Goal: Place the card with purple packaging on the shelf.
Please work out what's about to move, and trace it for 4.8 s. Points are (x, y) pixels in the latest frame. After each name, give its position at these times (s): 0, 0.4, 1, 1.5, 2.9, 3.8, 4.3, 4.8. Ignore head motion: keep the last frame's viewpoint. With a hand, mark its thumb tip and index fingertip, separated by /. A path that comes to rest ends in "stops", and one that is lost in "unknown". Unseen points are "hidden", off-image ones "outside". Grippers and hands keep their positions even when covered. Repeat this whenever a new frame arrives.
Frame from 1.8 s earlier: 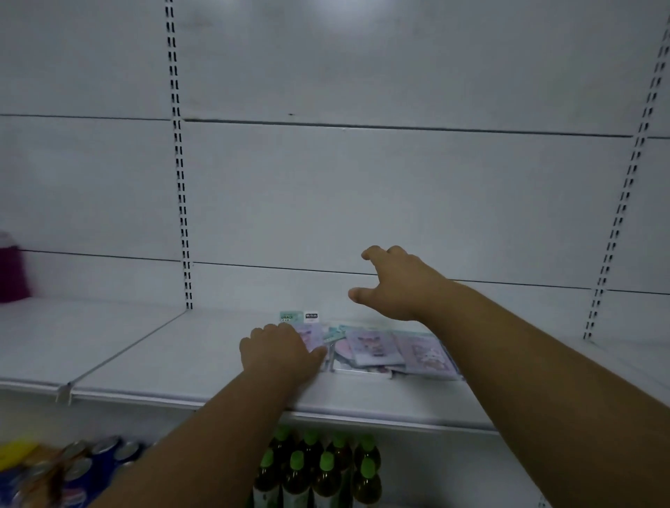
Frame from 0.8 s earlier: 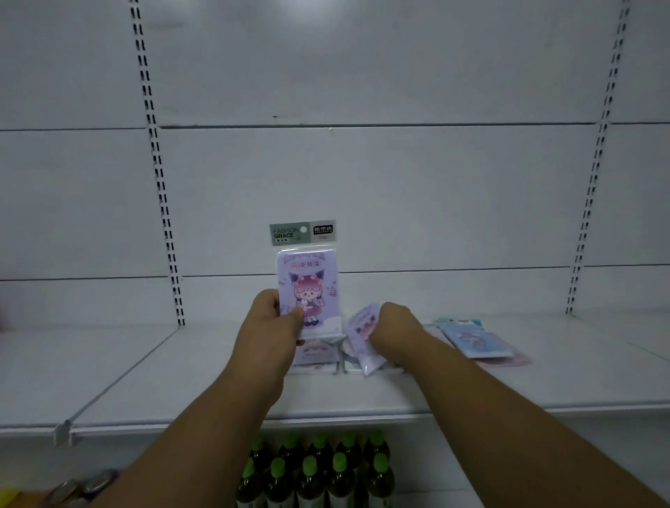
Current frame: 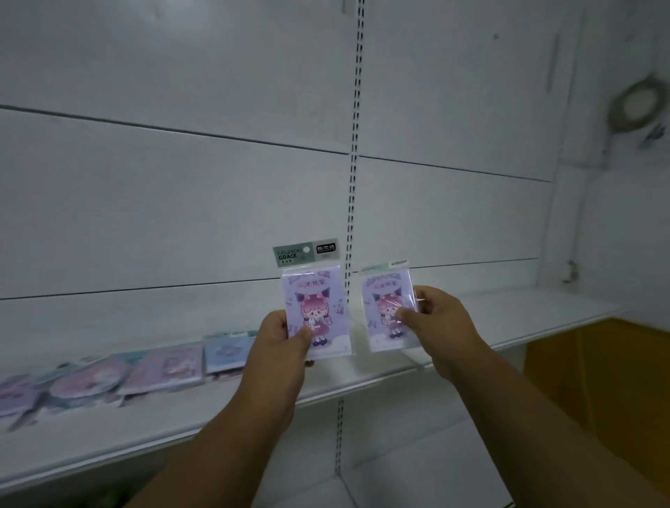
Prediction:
purple cartoon girl card pack: (314, 302) (395, 289) (399, 285) (435, 289) hidden hidden hidden hidden
purple cartoon girl card pack: (389, 308) (447, 295) (436, 309) (458, 318) hidden hidden hidden hidden
purple cartoon character card pack: (15, 398) (15, 398) (15, 398) (15, 398) (15, 398) (2, 391) outside outside
pink heart-shaped bear card pack: (89, 379) (89, 379) (89, 379) (89, 379) (89, 379) (89, 379) (76, 379) (115, 319)
left hand: (305, 324)/(311, 316) (388, 305)/(392, 300) (397, 302)/(399, 297) (431, 301)/(431, 297) (168, 393)/(143, 384) outside outside outside
right hand: (398, 309)/(394, 301) (451, 298)/(449, 292) (432, 308)/(442, 304) (440, 263)/(436, 273) (203, 303)/(205, 271) (45, 318)/(75, 297) (33, 390)/(89, 368) (123, 316)/(120, 298)

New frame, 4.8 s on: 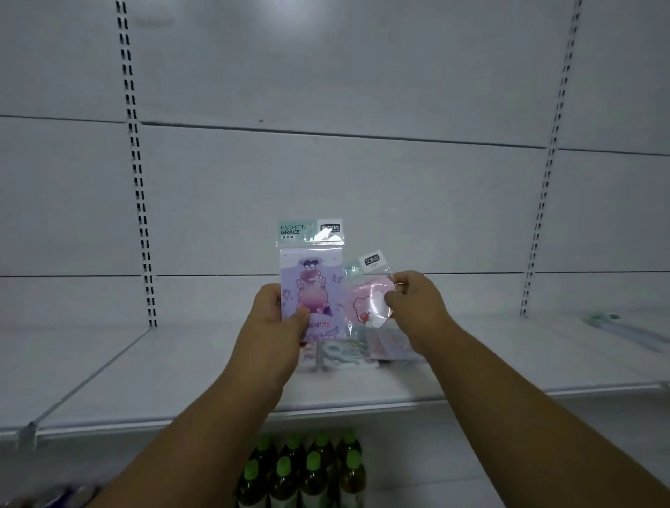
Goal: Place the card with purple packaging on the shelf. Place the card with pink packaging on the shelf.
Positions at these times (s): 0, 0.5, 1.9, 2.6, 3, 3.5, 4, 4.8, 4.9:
purple cartoon character card pack: (312, 285) (599, 301) (575, 344) (631, 336) stops
pink heart-shaped bear card pack: (368, 299) outside outside outside outside hidden hidden hidden hidden
pink guitar cat card pack: (393, 344) (393, 344) (393, 344) (393, 344) (393, 344) (393, 344) (393, 344) (399, 328) (397, 321)
left hand: (300, 304)/(305, 293) (651, 322)/(654, 312) (664, 330)/(641, 326) outside outside/(650, 307) (623, 323)/(607, 323) (492, 358)/(469, 355) (386, 337)/(370, 331) (381, 331)/(369, 324)
right hand: (391, 297)/(384, 282) outside outside outside outside outside/(655, 248) (536, 289)/(515, 266) (422, 292)/(421, 279) (424, 299)/(426, 286)

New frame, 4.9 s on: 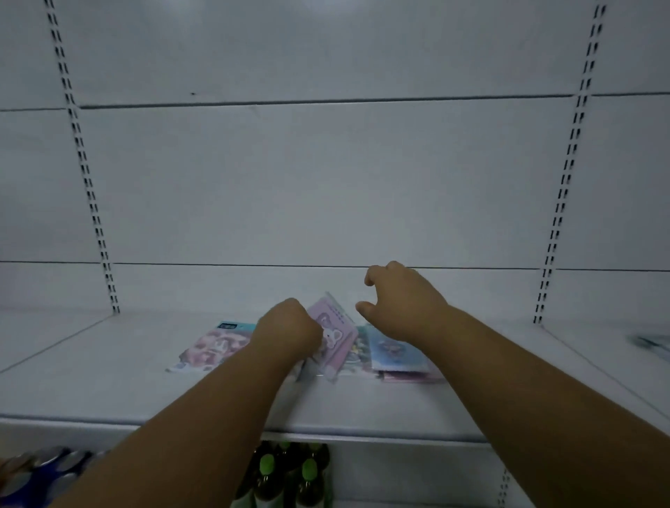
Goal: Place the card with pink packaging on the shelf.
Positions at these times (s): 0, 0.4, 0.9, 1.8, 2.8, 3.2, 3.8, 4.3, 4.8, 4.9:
pink guitar cat card pack: (329, 327) (319, 280) (312, 265) outside outside outside outside stops
small blue cartoon card pack: (395, 351) (379, 346) (378, 303) outside outside hidden hidden hidden hidden hidden
pink unicorn card pack with teal header: (215, 348) (215, 348) (215, 348) (215, 348) (215, 348) (215, 348) (215, 348) (215, 348) (233, 342) (226, 337)
left hand: (313, 337)/(302, 327) (304, 295)/(297, 290) (298, 284)/(296, 275) outside outside outside/(646, 312) (491, 344)/(467, 339) (246, 352)/(232, 344) (233, 347)/(200, 330) (227, 341)/(190, 322)
right hand: (357, 302)/(371, 286) (364, 341)/(396, 337) (396, 310)/(386, 297) outside outside outside (545, 296)/(533, 263) (269, 308)/(284, 280) (252, 292)/(267, 272) (255, 297)/(271, 277)

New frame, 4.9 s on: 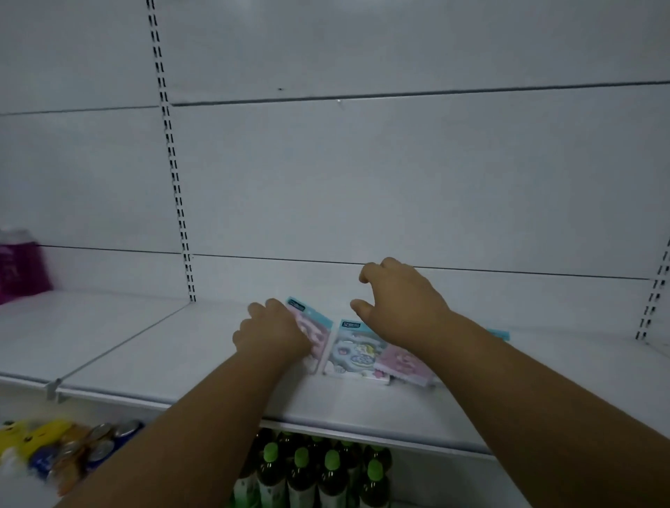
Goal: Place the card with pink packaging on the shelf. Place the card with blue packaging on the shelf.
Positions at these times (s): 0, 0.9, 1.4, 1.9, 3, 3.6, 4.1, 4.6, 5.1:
pink unicorn card pack with teal header: (309, 333) (322, 291) (550, 321) outside outside outside stops
small pink cartoon card pack: (405, 364) (393, 350) (611, 316) outside outside outside outside outside outside
left hand: (310, 338)/(273, 316) (314, 309)/(302, 297) (550, 350)/(524, 329) outside outside outside outside outside (551, 365)/(515, 355)
right hand: (352, 296)/(362, 277) (387, 362)/(410, 348) (634, 342)/(629, 336) outside outside outside outside outside (623, 330)/(604, 290)

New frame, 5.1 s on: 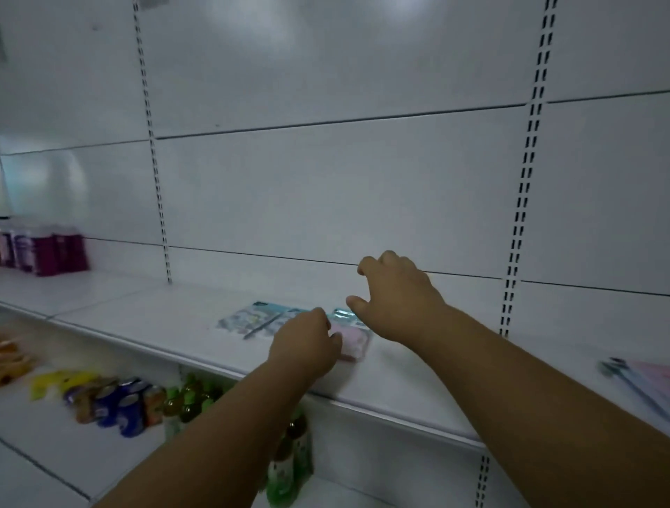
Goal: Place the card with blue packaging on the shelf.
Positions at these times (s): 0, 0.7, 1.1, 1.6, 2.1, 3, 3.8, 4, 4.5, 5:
pink heart-shaped bear card pack: (351, 337) (334, 323) (256, 280) (224, 270) (334, 296) outside outside outside stops
pink unicorn card pack with teal header: hidden (334, 346) (321, 329) (317, 312) (429, 310) outside outside outside outside hidden
left hand: (341, 329)/(326, 322) (311, 314)/(313, 309) (246, 278)/(237, 263) (224, 275)/(225, 259) (341, 304)/(340, 285) outside outside outside outside outside
right hand: (346, 294)/(361, 269) (341, 302)/(358, 291) (319, 336)/(343, 330) (330, 316)/(357, 299) (450, 329)/(464, 293) outside outside outside outside outside

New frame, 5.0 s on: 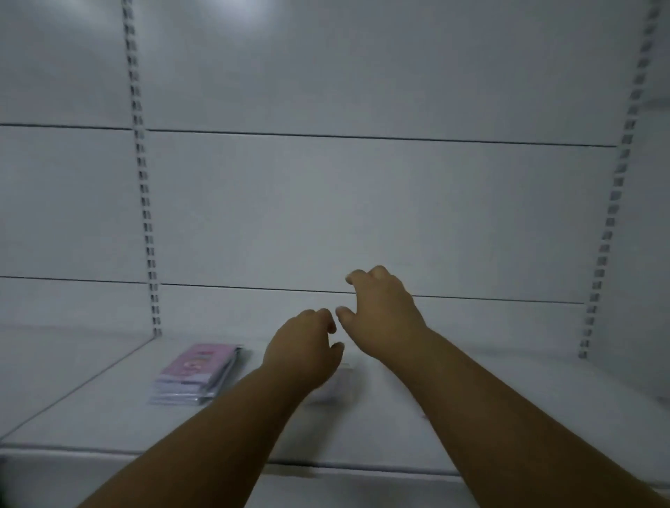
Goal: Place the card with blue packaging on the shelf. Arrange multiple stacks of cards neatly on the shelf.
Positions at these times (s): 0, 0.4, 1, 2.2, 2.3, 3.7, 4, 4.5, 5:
blue-grey cartoon card pack with teal header: outside outside outside outside outside (198, 335) (372, 345) (454, 382) (424, 387)
blue-grey cartoon card pack with teal header: outside outside outside outside outside (260, 302) (439, 292) (484, 306) (449, 354)
left hand: (345, 338)/(334, 325) outside outside outside outside (194, 335)/(207, 318) (366, 346)/(365, 334) (438, 369)/(424, 368) (422, 325)/(418, 339)
right hand: (336, 302)/(347, 278) outside outside outside outside (212, 324)/(232, 297) (424, 307)/(453, 283) (500, 316)/(505, 305) (472, 359)/(471, 360)

